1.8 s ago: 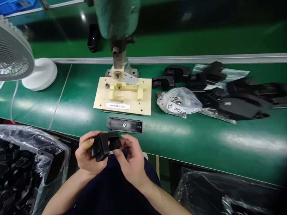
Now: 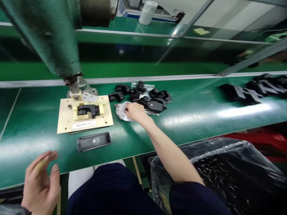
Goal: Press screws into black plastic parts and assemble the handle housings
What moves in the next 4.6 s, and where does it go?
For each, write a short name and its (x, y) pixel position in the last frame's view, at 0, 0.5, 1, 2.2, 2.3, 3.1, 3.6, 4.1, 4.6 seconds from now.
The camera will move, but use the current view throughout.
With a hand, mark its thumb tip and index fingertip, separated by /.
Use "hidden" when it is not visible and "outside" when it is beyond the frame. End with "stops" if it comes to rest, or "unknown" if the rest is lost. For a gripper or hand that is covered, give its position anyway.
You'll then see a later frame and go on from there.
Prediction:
small metal screw: hidden hidden hidden hidden hidden (87, 141) (83, 118) (81, 99) (82, 98)
right hand: (126, 110)/(126, 111) (134, 108)/(131, 110) (145, 110)/(144, 109) (100, 153)/(99, 142) (100, 152)/(96, 144) (91, 141)/(90, 146) (83, 115)/(82, 119) (82, 102)/(79, 97) (82, 99)/(80, 99)

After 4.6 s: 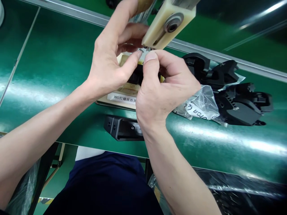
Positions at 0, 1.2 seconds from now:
left hand: (136, 55)/outside (149, 46)/outside
right hand: (150, 51)/(139, 52) (153, 45)/(145, 63)

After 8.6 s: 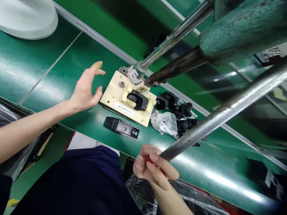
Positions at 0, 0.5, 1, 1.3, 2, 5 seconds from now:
black curved clamp bracket: (139, 100) (139, 100) (139, 100) (148, 101) (126, 157) (108, 165)
black L-shaped handle housing: (155, 45) (155, 45) (155, 45) (155, 45) (155, 45) (79, 150)
left hand: (101, 84)/(103, 62) (72, 119)/(78, 111) (71, 121)/(79, 115) (73, 120)/(80, 115) (125, 150)/(115, 122) (89, 163)/(88, 157)

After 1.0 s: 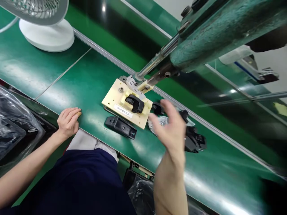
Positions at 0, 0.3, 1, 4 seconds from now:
black curved clamp bracket: (135, 103) (143, 102) (123, 149) (106, 160)
black L-shaped handle housing: (152, 61) (152, 61) (152, 61) (77, 154)
left hand: (75, 119)/(82, 114) (77, 117)/(84, 112) (122, 137)/(114, 118) (89, 154)/(87, 153)
right hand: (147, 114)/(157, 100) (140, 109)/(144, 97) (119, 157)/(117, 164) (101, 157)/(110, 143)

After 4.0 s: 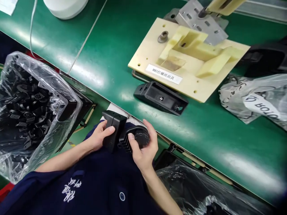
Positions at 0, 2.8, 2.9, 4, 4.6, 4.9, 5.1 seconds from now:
black curved clamp bracket: (136, 136) (122, 135) (116, 131) (109, 134) (111, 137) (108, 137) (107, 134)
black L-shaped handle housing: (113, 128) (139, 138) (126, 137) (102, 137) (102, 135) (101, 137) (101, 137)
left hand: (116, 126)/(117, 126) (128, 127)/(116, 123) (124, 126)/(113, 125) (103, 126)/(104, 137) (108, 125)/(105, 134) (105, 125)/(104, 135) (102, 125)/(103, 135)
right hand: (131, 132)/(142, 119) (131, 138)/(124, 143) (123, 138)/(120, 142) (116, 136)/(115, 139) (109, 143)/(114, 144) (115, 140)/(115, 143) (115, 134)/(115, 137)

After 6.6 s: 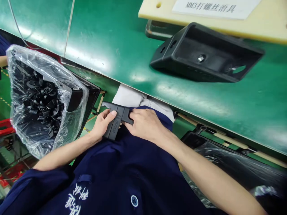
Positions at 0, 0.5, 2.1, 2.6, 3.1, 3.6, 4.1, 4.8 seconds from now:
black curved clamp bracket: (127, 116) (142, 114) hidden hidden hidden hidden hidden hidden
black L-shaped handle housing: (115, 121) (118, 115) hidden hidden hidden hidden hidden hidden
black L-shaped handle housing: (206, 55) (206, 55) (206, 55) (206, 55) (206, 55) (197, 62) (168, 69) (138, 65)
left hand: (119, 109)/(117, 115) (113, 103)/(114, 105) unknown
right hand: (124, 120)/(130, 120) (127, 126)/(125, 109) unknown

